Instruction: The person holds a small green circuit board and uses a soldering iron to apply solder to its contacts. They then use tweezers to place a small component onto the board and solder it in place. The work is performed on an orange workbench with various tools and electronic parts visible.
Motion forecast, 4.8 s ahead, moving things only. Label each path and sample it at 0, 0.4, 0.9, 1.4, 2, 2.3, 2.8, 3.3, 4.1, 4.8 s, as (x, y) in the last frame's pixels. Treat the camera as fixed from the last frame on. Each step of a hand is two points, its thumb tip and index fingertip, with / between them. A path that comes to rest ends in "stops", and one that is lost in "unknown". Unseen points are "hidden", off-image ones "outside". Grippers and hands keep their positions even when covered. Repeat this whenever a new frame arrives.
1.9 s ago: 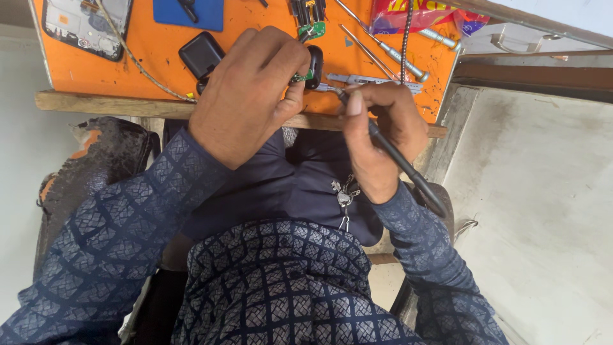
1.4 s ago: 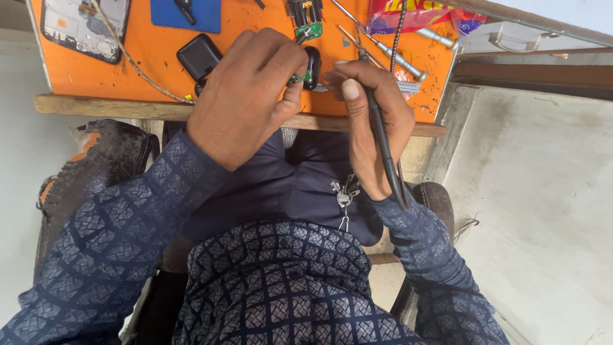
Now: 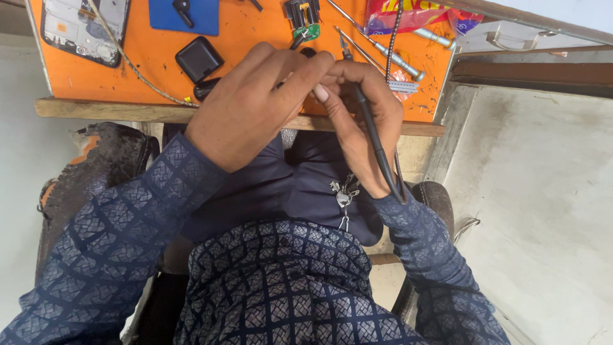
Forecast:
black soldering iron: (370, 125) (399, 117) (376, 129) (385, 117) (348, 120) (356, 141) (348, 150) (337, 125) (329, 122) (326, 122)
small green circuit board: hidden (322, 69) (320, 62) (297, 57) (259, 75) (269, 106) (273, 103) (266, 65) (260, 63) (259, 66)
open earbud case with wired battery: hidden (304, 66) (318, 31) (291, 20) (267, 37) (280, 66) (274, 65) (271, 25) stops
left hand: (298, 96)/(323, 52) (306, 90)/(303, 46) (319, 81)/(313, 42) (288, 69)/(300, 38) (251, 85)/(253, 66) (263, 113)/(264, 97) (261, 105)/(260, 92) (254, 65)/(251, 54) (241, 71)/(250, 56) (247, 69)/(249, 60)
right hand: (322, 90)/(330, 69) (342, 80)/(356, 64) (327, 96)/(346, 79) (356, 92)/(356, 60) (312, 101)/(320, 91) (316, 121)/(326, 114) (307, 127)/(316, 122) (304, 102)/(314, 97) (295, 94)/(306, 89) (290, 96)/(303, 90)

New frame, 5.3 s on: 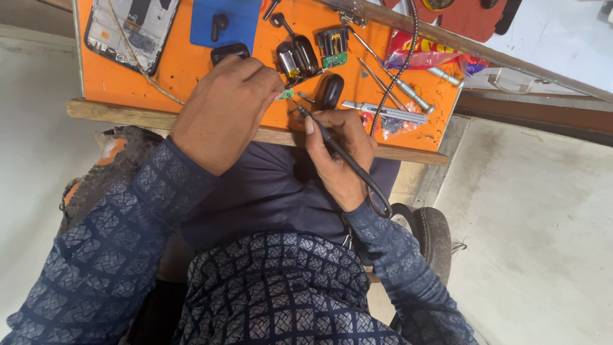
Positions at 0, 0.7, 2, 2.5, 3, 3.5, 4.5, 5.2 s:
black soldering iron: (340, 150) (339, 151) (339, 150) (338, 151) (353, 145) (318, 120) (425, 76) (349, 139)
small green circuit board: (285, 94) (287, 95) (287, 93) (288, 93) (289, 93) (284, 96) (284, 91) (307, 106)
open earbud case with wired battery: (298, 58) (298, 58) (298, 58) (298, 58) (298, 58) (298, 58) (298, 58) (302, 96)
left hand: (275, 93)/(273, 91) (276, 93)/(273, 92) (271, 95)/(272, 88) (276, 89)/(273, 83) (279, 84)/(273, 80) (284, 90)/(275, 80) (281, 99)/(280, 86) (298, 107)/(299, 59)
right hand: (308, 124)/(321, 118) (309, 124)/(321, 120) (310, 121)/(324, 121) (311, 122)/(324, 121) (335, 116)/(333, 102) (293, 99)/(297, 81) (412, 35)/(413, 23) (305, 121)/(321, 97)

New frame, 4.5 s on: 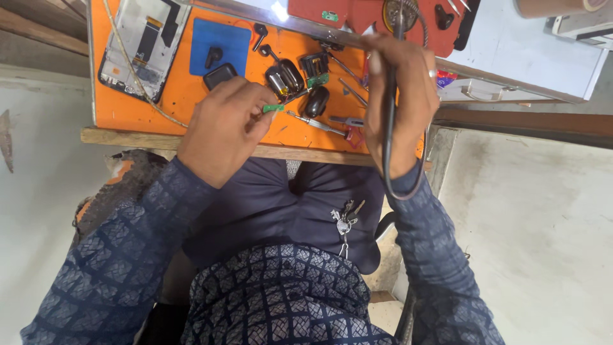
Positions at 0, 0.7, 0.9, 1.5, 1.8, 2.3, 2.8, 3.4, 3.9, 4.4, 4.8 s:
black soldering iron: (391, 86) (332, 146) (347, 144) (361, 147) (373, 138) (375, 136) (376, 136) (377, 136) (394, 134) (398, 132) (384, 132)
small green circuit board: (273, 108) (292, 119) (309, 105) (294, 112) (302, 126) (297, 126) (297, 128) (298, 129) (312, 125) (318, 114) (296, 138)
open earbud case with wired battery: (284, 79) (289, 112) (291, 122) (295, 147) (282, 159) (274, 159) (275, 157) (276, 158) (293, 146) (297, 136) (276, 151)
left hand: (271, 115)/(269, 104) (284, 120)/(281, 79) (291, 117)/(289, 85) (280, 98)/(295, 98) (287, 106)/(306, 108) (288, 104)/(302, 107) (288, 105)/(301, 109) (288, 106)/(301, 111) (301, 120)/(308, 99) (296, 118)/(302, 96) (291, 108)/(309, 96)
right hand: (376, 53)/(374, 43) (292, 132)/(303, 110) (300, 125)/(322, 110) (314, 123)/(337, 113) (327, 116)/(349, 108) (328, 120)/(350, 111) (330, 124)/(352, 109) (328, 126)/(352, 107) (334, 117)/(365, 100) (339, 111)/(366, 92) (330, 109)/(355, 99)

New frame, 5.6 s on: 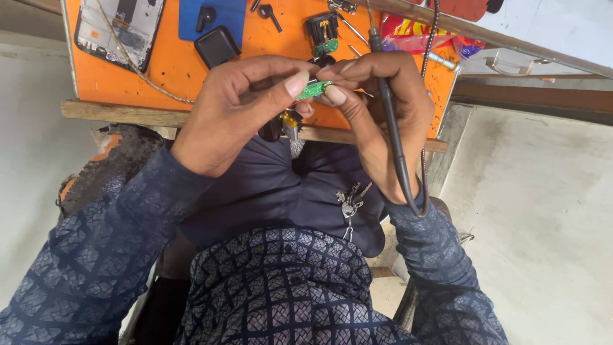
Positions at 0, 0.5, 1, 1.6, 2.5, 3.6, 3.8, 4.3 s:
black soldering iron: (391, 117) (396, 115) (395, 115) (371, 156) (324, 145) stops
small green circuit board: (313, 90) (317, 90) (322, 88) (296, 69) (297, 69) (300, 69) stops
open earbud case with wired battery: (282, 127) (282, 124) (284, 124) (254, 94) (254, 90) stops
left hand: (297, 86)/(316, 76) (296, 89)/(309, 69) (299, 94)/(302, 73) (282, 79)/(277, 66) (282, 77)/(278, 69) (287, 75)/(281, 69) stops
right hand: (334, 91)/(354, 80) (339, 89)/(361, 81) (339, 91)/(360, 83) (349, 112)/(345, 82) (305, 114)/(318, 103) (303, 106)/(315, 89) (302, 102)/(314, 85) (305, 107)/(316, 91)

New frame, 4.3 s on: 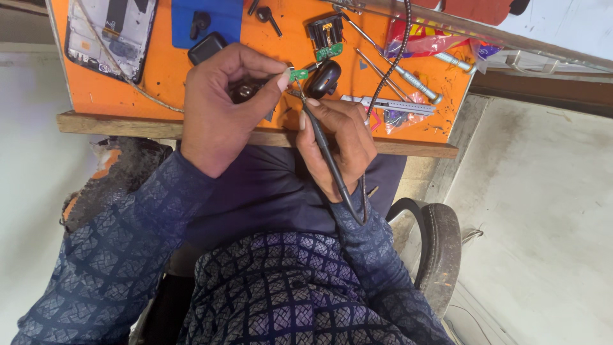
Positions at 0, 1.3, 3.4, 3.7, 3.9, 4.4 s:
black soldering iron: (325, 150) (478, 84) hidden hidden hidden hidden
open earbud case with wired battery: (250, 94) (254, 91) (259, 89) (258, 89) (262, 85) (258, 84)
metal tweezers: (381, 76) (381, 76) (381, 76) (381, 76) (381, 76) outside
left hand: (285, 80)/(279, 74) (289, 81)/(281, 64) (289, 80)/(287, 67) (289, 79)/(287, 63) stops
right hand: (303, 113)/(314, 96) (483, 46)/(458, 34) unknown

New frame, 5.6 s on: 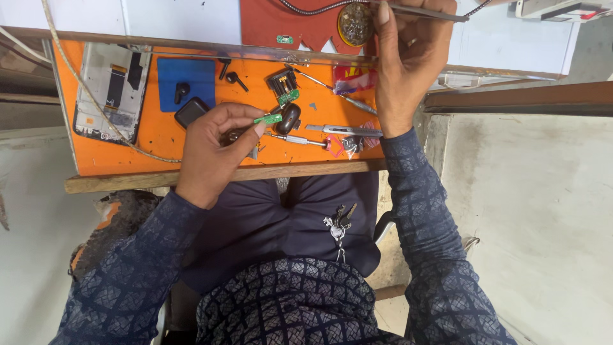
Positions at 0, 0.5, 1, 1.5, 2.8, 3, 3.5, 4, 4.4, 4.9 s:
small green circuit board: (268, 119) (269, 120) (270, 121) (267, 119) (302, 102) (289, 93) (295, 104) (293, 106) (291, 105) (286, 104)
open earbud case with wired battery: (239, 139) (238, 140) (238, 140) (236, 138) (267, 160) (258, 150) (260, 161) (258, 163) stops
metal tweezers: (421, 11) (427, 14) (421, 13) (437, 12) (407, 137) (411, 146) (373, 166) (360, 161) (353, 157) (357, 160)
left hand: (262, 129)/(260, 118) (263, 130)/(260, 118) (263, 129)/(261, 118) (263, 126)/(260, 116) (273, 109)/(281, 92) (258, 106)/(273, 94) (265, 112)/(271, 99) (264, 115)/(269, 104) (263, 114)/(265, 101) (259, 112)/(258, 99)
right hand: (385, 13)/outside (388, 15)/outside (384, 14)/outside (400, 12)/outside (412, 144)/(426, 128) (404, 147)/(427, 132) (361, 146)/(382, 138) (346, 145)/(366, 139) (340, 144)/(359, 137) (346, 148)/(366, 138)

